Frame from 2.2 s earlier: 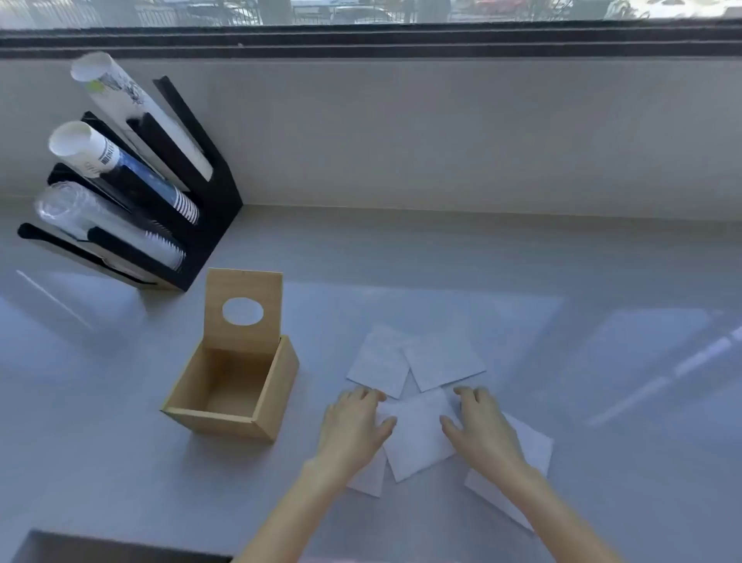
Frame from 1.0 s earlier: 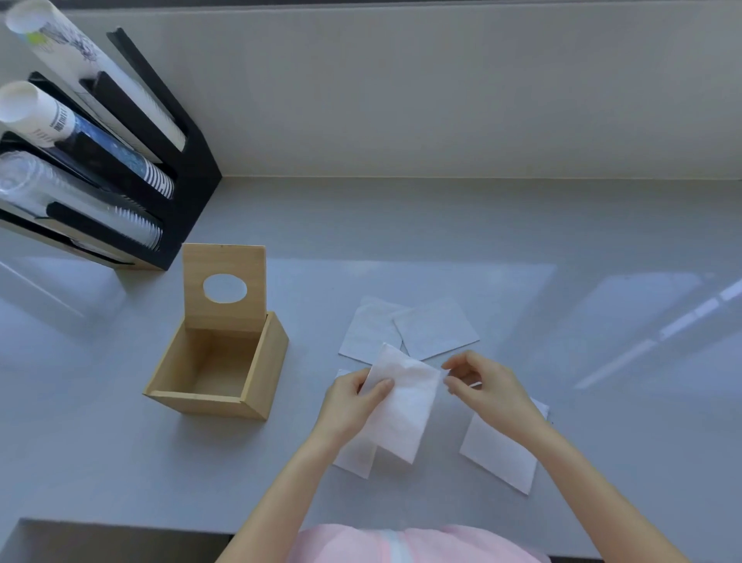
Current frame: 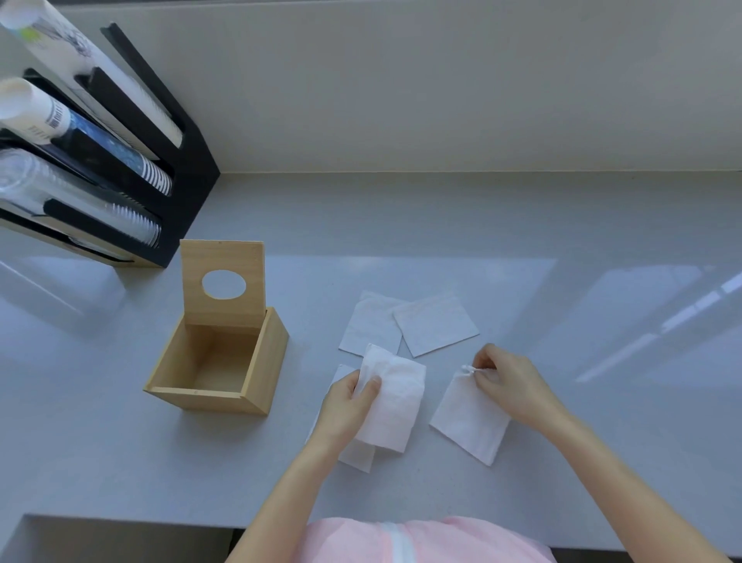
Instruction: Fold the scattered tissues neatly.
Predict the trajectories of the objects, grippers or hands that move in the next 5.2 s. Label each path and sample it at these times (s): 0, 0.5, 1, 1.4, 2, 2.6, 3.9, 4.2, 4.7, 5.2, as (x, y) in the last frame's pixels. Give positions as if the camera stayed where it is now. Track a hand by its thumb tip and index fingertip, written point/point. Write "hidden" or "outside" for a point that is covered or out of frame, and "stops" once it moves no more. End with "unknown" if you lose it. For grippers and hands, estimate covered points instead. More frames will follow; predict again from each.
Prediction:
white tissue: (390, 398) (383, 386) (372, 361) hidden hidden hidden hidden hidden hidden hidden
white tissue: (472, 416) (450, 412) (404, 416) (393, 402) (386, 401) (328, 391) (332, 410) hidden hidden hidden
white tissue: (354, 447) (354, 447) (354, 447) (354, 447) (354, 447) (354, 447) (386, 397) (373, 398) stops
left hand: (377, 373)/(386, 384) (370, 367)/(381, 381) (371, 368)/(400, 368) (361, 361)/(403, 377) (378, 380)/(395, 385) (320, 371)/(331, 382) (343, 374)/(362, 379) (342, 367)/(369, 373) (343, 373)/(371, 375) (357, 383)/(370, 375)
right hand: (477, 369)/(475, 370) (434, 364)/(430, 362) (386, 374)/(380, 366) (387, 361)/(382, 356) (377, 350)/(376, 348) (379, 374)/(386, 364) (388, 357)/(386, 356) (379, 369)/(373, 359) (385, 361)/(382, 350) (388, 363)/(385, 350)

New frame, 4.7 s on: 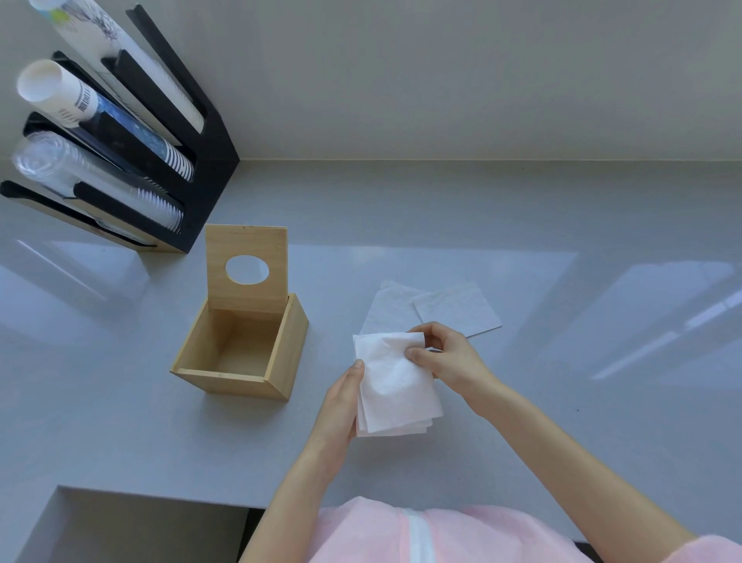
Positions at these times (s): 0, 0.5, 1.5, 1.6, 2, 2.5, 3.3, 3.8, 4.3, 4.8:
white tissue: (397, 382) (397, 381) (391, 368) (390, 369) (388, 370) (359, 380) hidden hidden hidden hidden
white tissue: (457, 310) (457, 310) (454, 317) (454, 317) (453, 315) (394, 349) (383, 369) (365, 360) (362, 352) (368, 353)
white tissue: (392, 310) (392, 310) (392, 310) (392, 310) (392, 310) (392, 310) (392, 310) (392, 310) (379, 269) (386, 245)
left hand: (365, 360)/(392, 364) (378, 371)/(391, 364) (371, 362)/(383, 355) (370, 363)/(383, 356) (366, 362)/(381, 354) (361, 350)/(381, 344) (365, 360)/(378, 353) (347, 349)/(359, 343) (346, 342)/(358, 335) (352, 344)/(364, 339)
right hand: (406, 350)/(404, 339) (409, 352)/(407, 339) (454, 311)/(450, 286) (456, 308)/(455, 290) (454, 305)/(455, 302) (396, 343)/(387, 331) (390, 355)/(392, 355) (406, 296)/(419, 291) (410, 302)/(417, 297) (426, 290)/(429, 285)

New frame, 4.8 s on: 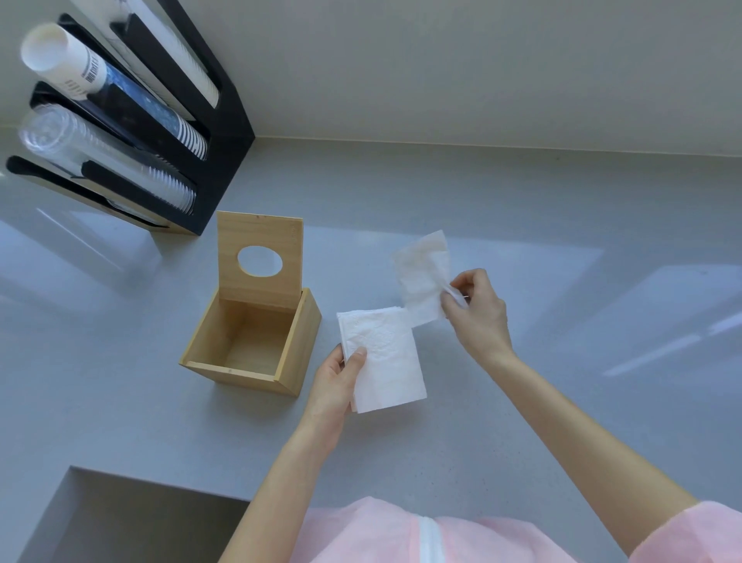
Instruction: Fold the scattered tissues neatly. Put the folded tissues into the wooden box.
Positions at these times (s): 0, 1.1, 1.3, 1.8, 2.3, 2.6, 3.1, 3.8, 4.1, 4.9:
white tissue: (424, 279) (397, 364) (399, 368) (392, 376) (242, 394) (191, 367) (169, 334) (202, 332) (204, 338) (234, 346)
left hand: (366, 346)/(379, 341) (376, 350)/(385, 340) (377, 352)/(385, 341) (370, 355)/(380, 339) (281, 340)/(291, 333) (230, 332)/(232, 326) (202, 310)/(203, 317) (211, 311)/(217, 320) (207, 324)/(215, 330) (240, 338)/(243, 341)
right hand: (448, 292)/(451, 288) (415, 368)/(424, 363) (416, 368)/(425, 361) (401, 376)/(398, 365) (343, 374)/(336, 369) (319, 338)/(311, 332) (295, 308)/(287, 305) (297, 304)/(289, 306) (289, 316)/(263, 325) (267, 340)/(265, 352)

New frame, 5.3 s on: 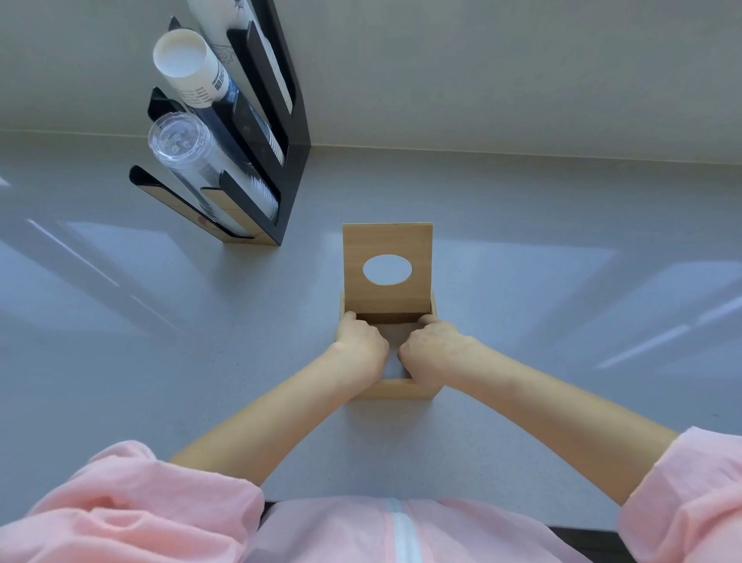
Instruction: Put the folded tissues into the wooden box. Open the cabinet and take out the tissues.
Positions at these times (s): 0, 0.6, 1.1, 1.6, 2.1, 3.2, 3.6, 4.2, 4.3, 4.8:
white cabinet door: hidden hidden hidden hidden (363, 504) (363, 504) (363, 504) (358, 499) (359, 503) outside
left hand: (367, 348)/(366, 350) (358, 351)/(353, 361) (362, 382)/(362, 386) (356, 396)/(366, 373) (361, 493)/(359, 438) outside outside/(395, 541) (428, 527)/(420, 475) (426, 543)/(423, 489) outside
right hand: (412, 355)/(412, 361) (391, 359)/(414, 368) (418, 383)/(413, 386) (404, 397)/(394, 365) (429, 496)/(419, 428) outside outside/(458, 531) (478, 527)/(479, 485) (478, 535)/(479, 495) outside

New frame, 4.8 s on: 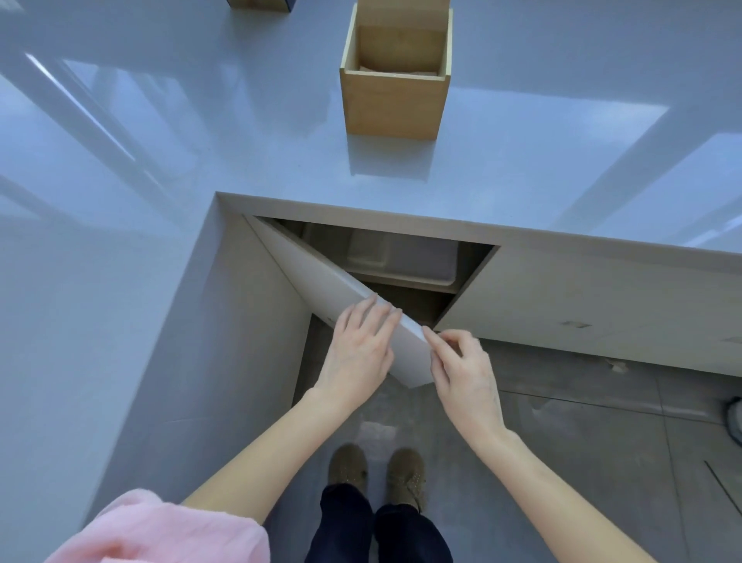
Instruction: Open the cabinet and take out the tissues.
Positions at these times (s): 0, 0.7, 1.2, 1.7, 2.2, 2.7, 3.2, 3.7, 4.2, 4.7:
white cabinet door: (339, 300) (291, 347) (261, 358) (236, 341) stops
left hand: (380, 347)/(391, 315) (295, 402)/(293, 370) (258, 397)/(254, 355) (301, 371)/(286, 323) (339, 335)/(312, 284) (355, 315)/(336, 270) (361, 294)/(343, 259) (362, 251)/(341, 241) (373, 255)/(357, 252) (365, 262)/(357, 257)
right hand: (433, 361)/(427, 332) (301, 471)/(310, 409) (238, 495)/(260, 419) (319, 410)/(336, 354) (359, 358)/(378, 303) (373, 326)/(386, 279) (371, 306)/(380, 265) (378, 255)/(395, 246) (373, 253)/(383, 251) (370, 258)/(380, 255)

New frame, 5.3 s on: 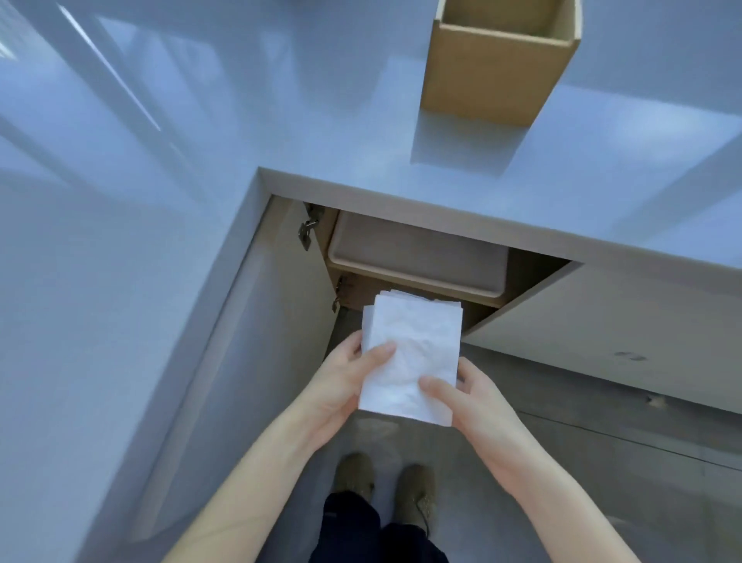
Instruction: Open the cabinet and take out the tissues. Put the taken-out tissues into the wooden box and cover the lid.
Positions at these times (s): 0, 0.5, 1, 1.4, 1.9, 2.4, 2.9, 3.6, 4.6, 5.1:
stack of white tissues: (412, 358) hidden hidden hidden hidden hidden outside outside outside outside
left hand: (400, 345)/(398, 334) (388, 383)/(388, 311) (478, 177)/(448, 154) outside outside outside outside outside outside outside
right hand: (417, 379)/(421, 357) (465, 378)/(426, 363) (554, 185)/(517, 193) (600, 10)/(589, 4) outside outside outside outside outside (555, 6)/(553, 17)

